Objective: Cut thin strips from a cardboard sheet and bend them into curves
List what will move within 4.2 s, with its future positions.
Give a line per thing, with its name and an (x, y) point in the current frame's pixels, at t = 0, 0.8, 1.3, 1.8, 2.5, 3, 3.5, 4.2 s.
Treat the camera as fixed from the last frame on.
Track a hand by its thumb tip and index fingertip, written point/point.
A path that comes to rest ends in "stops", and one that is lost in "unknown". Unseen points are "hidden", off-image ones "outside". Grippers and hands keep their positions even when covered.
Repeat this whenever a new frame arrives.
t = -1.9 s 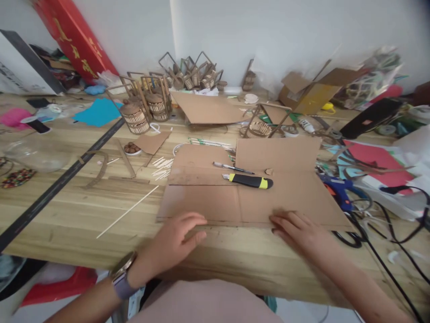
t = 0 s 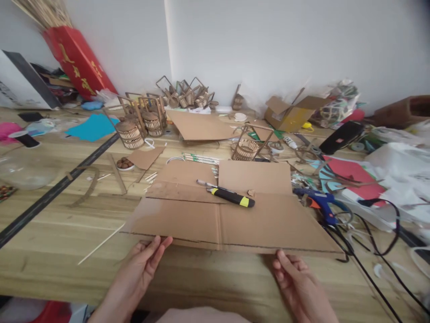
large brown cardboard sheet: (225, 209) (224, 209) (222, 207) (222, 202) (220, 204) (219, 207) (211, 208) (207, 208)
right hand: (277, 252)/(282, 257) (274, 242)/(279, 251) (275, 245)/(269, 252) (282, 225)/(259, 209) (276, 227)/(264, 222) (276, 238)/(255, 223) (265, 244)/(248, 232) (244, 250)/(231, 236)

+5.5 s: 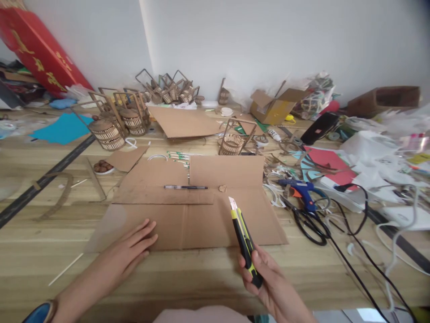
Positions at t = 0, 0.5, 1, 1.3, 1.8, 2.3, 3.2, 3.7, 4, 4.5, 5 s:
black and yellow utility knife: (245, 242) (259, 257) (249, 246) (276, 248) (330, 263) (320, 260) (308, 253) (309, 255) (311, 251) (311, 252) (299, 257)
left hand: (144, 248)/(159, 237) (147, 247)/(159, 237) (150, 246)/(158, 237) (156, 240)/(155, 239) (239, 252)/(247, 226) (252, 264)/(263, 238) (248, 256)/(260, 239) (248, 250)/(260, 239) (252, 243)/(264, 232) (256, 242)/(266, 229) (258, 239)/(265, 224)
right hand: (249, 250)/(242, 251) (263, 259)/(254, 259) (253, 250)/(248, 256) (280, 250)/(267, 247) (331, 273)/(324, 254) (326, 270)/(312, 249) (311, 259)/(296, 238) (312, 263)/(299, 242) (313, 260)/(304, 239) (310, 259)/(305, 241) (298, 264)/(291, 245)

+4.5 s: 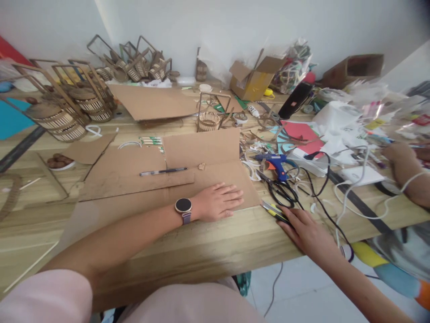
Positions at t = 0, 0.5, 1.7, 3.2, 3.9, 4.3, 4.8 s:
black and yellow utility knife: (279, 215) (269, 222) (262, 228) (258, 229) (250, 220) (245, 221) (239, 228)
left hand: (233, 215)/(243, 202) (234, 212)/(242, 198) (193, 214)/(205, 200) (193, 212)/(205, 199) (198, 208)/(208, 196) (199, 206)/(208, 195) unknown
right hand: (280, 221)/(277, 207) (269, 227)/(264, 213) (258, 232)/(261, 216) (255, 234)/(256, 220) (246, 224)/(249, 211) (242, 227)/(244, 213) (236, 231)/(238, 217)

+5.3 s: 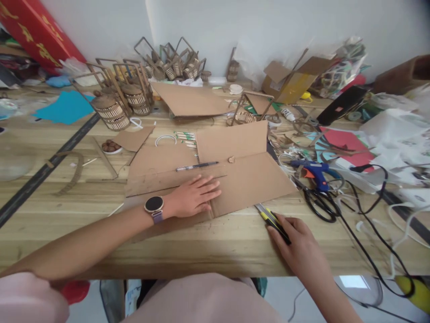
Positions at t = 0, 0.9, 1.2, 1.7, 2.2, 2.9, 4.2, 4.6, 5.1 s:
black and yellow utility knife: (273, 223) (259, 226) (249, 229) (239, 229) (236, 234) (240, 224) (233, 230) (226, 232) (224, 236)
left hand: (214, 207)/(223, 192) (209, 207)/(218, 195) (209, 206)/(218, 194) (208, 203)/(216, 189) (208, 199)/(213, 187) (183, 212)/(195, 196) unknown
right hand: (270, 227)/(272, 213) (257, 232)/(256, 217) (248, 233)/(248, 218) (237, 234)/(236, 218) (234, 237)/(232, 221) (238, 229)/(238, 215) (230, 235)/(231, 219) (225, 237)/(225, 222) (223, 241)/(223, 225)

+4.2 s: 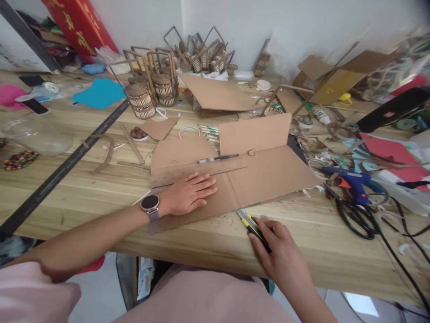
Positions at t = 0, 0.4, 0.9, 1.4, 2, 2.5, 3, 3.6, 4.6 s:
large brown cardboard sheet: hidden (224, 167) (226, 169) (225, 169) (226, 169) (226, 169) (239, 166) stops
black and yellow utility knife: (255, 230) (248, 231) (245, 234) (229, 241) (281, 233) (278, 229) (264, 228) (243, 237) (217, 245)
right hand: (251, 234)/(252, 218) (247, 235)/(247, 220) (245, 239)/(244, 224) (233, 248)/(230, 230) (277, 243)/(280, 224) (274, 234)/(278, 220) (261, 232)/(261, 217) (242, 240)/(241, 224) (218, 249)/(217, 231)

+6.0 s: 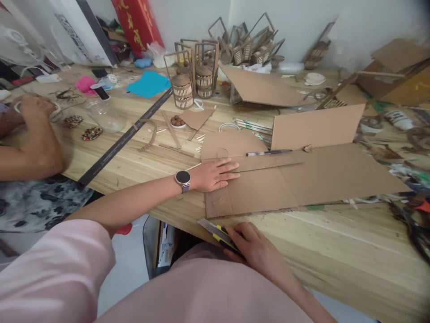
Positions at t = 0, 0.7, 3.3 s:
black and yellow utility knife: (224, 240) (291, 181) (293, 185)
left hand: (225, 184)/(238, 175) (241, 215)/(242, 198) (270, 168)/(266, 180)
right hand: (227, 244)/(224, 230) (305, 189)/(299, 183) (303, 179)/(299, 179)

